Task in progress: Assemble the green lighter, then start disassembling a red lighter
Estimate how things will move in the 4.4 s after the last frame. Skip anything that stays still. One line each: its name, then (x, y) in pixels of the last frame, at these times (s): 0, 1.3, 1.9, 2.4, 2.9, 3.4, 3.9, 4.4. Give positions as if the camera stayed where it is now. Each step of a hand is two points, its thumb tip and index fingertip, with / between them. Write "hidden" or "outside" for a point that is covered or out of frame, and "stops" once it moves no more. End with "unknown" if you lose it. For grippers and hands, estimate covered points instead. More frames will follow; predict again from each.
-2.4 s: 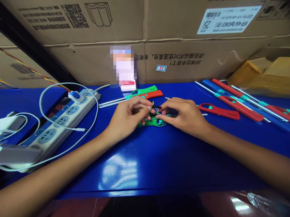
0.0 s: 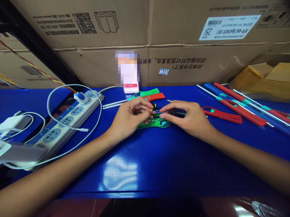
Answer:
small igniter with thin white wire: (157, 112) (156, 113) (157, 115) (156, 117) (158, 119) (156, 118) hidden hidden
left hand: (154, 112)/(153, 110) (152, 113)/(154, 111) (155, 110)/(156, 110) (150, 118)/(155, 117) (152, 122)/(156, 122) (155, 114)/(156, 114) (156, 111)/(157, 111) (154, 111)/(156, 111)
right hand: (161, 116)/(161, 114) (165, 115)/(161, 114) (160, 120)/(160, 117) (162, 119)/(161, 118) (166, 117)/(161, 119) (160, 123)/(161, 122) (157, 126)/(156, 122) (159, 121)/(157, 122)

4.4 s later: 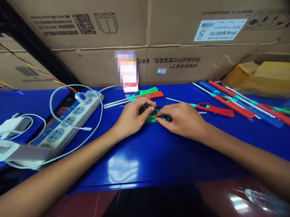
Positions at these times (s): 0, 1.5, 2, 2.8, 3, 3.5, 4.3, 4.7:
green lighter body with exposed internals: (152, 119) (164, 121) stops
small igniter with thin white wire: hidden (156, 111) (157, 111) (158, 110) (160, 110) (160, 105) (163, 107) (162, 103)
left hand: (154, 108)/(156, 108) (152, 106)/(155, 108) (157, 109)/(159, 106) (154, 106)/(156, 104) (154, 106)/(155, 103) (149, 100)/(149, 99) (152, 102)/(155, 100) (139, 91)/(142, 89)
right hand: (159, 118)/(157, 119) (160, 113)/(160, 104) (161, 110)/(159, 102) (165, 105)/(164, 100) (165, 102)/(166, 97) (176, 109)/(173, 107) (179, 111)/(177, 111) (177, 107)/(174, 109)

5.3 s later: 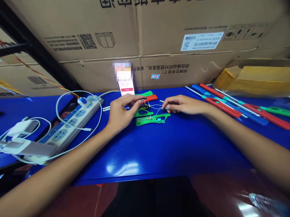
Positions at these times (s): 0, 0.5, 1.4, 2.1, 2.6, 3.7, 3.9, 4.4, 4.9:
small igniter with thin white wire: (153, 107) (153, 108) (152, 109) (153, 110) (152, 110) (154, 112) stops
left hand: (140, 101)/(143, 98) (142, 102)/(146, 99) (142, 103)/(146, 101) (147, 108)/(151, 105) (148, 109)/(151, 106) (149, 111)/(151, 110) (150, 113)/(153, 112) (149, 114)/(152, 110) (150, 121)/(154, 117)
right hand: (165, 108)/(163, 110) (164, 109)/(162, 111) (164, 110)/(162, 112) (161, 112)/(159, 114) (158, 114)/(157, 115) (161, 112)/(159, 113) stops

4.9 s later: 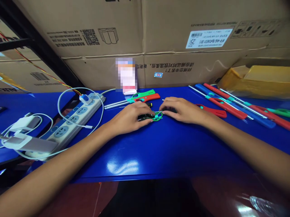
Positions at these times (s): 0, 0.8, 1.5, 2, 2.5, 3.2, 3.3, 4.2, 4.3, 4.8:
small igniter with thin white wire: (157, 113) (156, 114) (151, 113) (151, 111) (151, 112) (153, 109) (154, 110) (153, 110) (153, 110) (151, 113)
left hand: (152, 121)/(157, 116) (150, 115)/(153, 108) (149, 112)/(152, 109) (152, 112)/(152, 107) (153, 115)/(153, 108) (153, 110)/(150, 105) (153, 110)/(150, 106) (155, 108)/(150, 111) (155, 108)/(150, 112) (142, 104)/(144, 104)
right hand: (163, 112)/(160, 113) (163, 114)/(161, 115) (156, 117)/(154, 115) (152, 117)/(155, 114) (153, 114)/(156, 114) (155, 113)/(153, 114) (154, 116)/(153, 114) (157, 110)/(155, 111) (157, 111)/(155, 113) (158, 113)/(156, 112)

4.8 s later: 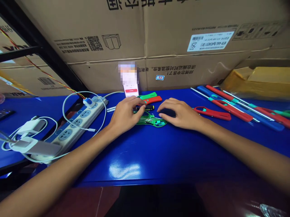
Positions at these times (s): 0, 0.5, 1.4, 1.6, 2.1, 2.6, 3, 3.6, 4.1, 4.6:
green lighter body with exposed internals: (151, 121) (150, 121) (151, 117) (148, 119) (169, 90) (161, 88) (160, 91) (165, 91) stops
green lighter cover half: (145, 115) (145, 115) (147, 115) (146, 115) (157, 82) (151, 85) (148, 92) stops
black and yellow screwdriver: (149, 108) (149, 108) (149, 108) (149, 108) (149, 108) (149, 108) (149, 108) (147, 112) (145, 102) (144, 110)
red long-neck lighter: (211, 113) (211, 113) (211, 113) (211, 113) (211, 113) (211, 113) (211, 113) (210, 110) (176, 115) (175, 122)
metal nozzle tube with teal collar: (196, 115) (196, 115) (196, 115) (196, 109) (197, 97) (197, 88) (195, 89) (191, 90) stops
left hand: (144, 106)/(146, 106) (142, 108)/(143, 105) (139, 115)/(151, 114) (137, 117)/(149, 115) (132, 103)/(139, 95) (139, 107)/(144, 102) (144, 112)/(147, 103) (144, 114)/(146, 111) (142, 107)/(145, 102) (140, 112)/(142, 109)
right hand: (160, 115)/(158, 115) (157, 128)/(153, 119) (153, 122)/(153, 116) (156, 122)/(157, 117) (172, 98)/(174, 94) (162, 94)/(163, 90) (162, 91)/(164, 87) (182, 108)/(184, 108) (165, 117)/(165, 116) (159, 115)/(157, 116)

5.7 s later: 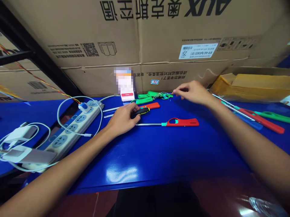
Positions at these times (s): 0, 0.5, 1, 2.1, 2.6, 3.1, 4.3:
black and yellow screwdriver: (141, 112) (144, 111) (134, 93) (162, 98) (163, 101) (167, 100) (163, 104)
red long-neck lighter: (180, 122) (164, 123) (154, 122) (151, 125) stops
left hand: (138, 116)/(139, 112) (141, 116)/(143, 113) (138, 102)/(136, 98) (164, 108)/(159, 103) (165, 111)/(161, 105) (167, 113)/(165, 113) (171, 117)/(160, 113)
right hand: (175, 93)/(173, 96) (169, 127)/(165, 122) (163, 122)/(161, 119) (159, 135)/(158, 125) (159, 134)/(158, 125) (158, 134)/(158, 124) (159, 133)/(156, 123)

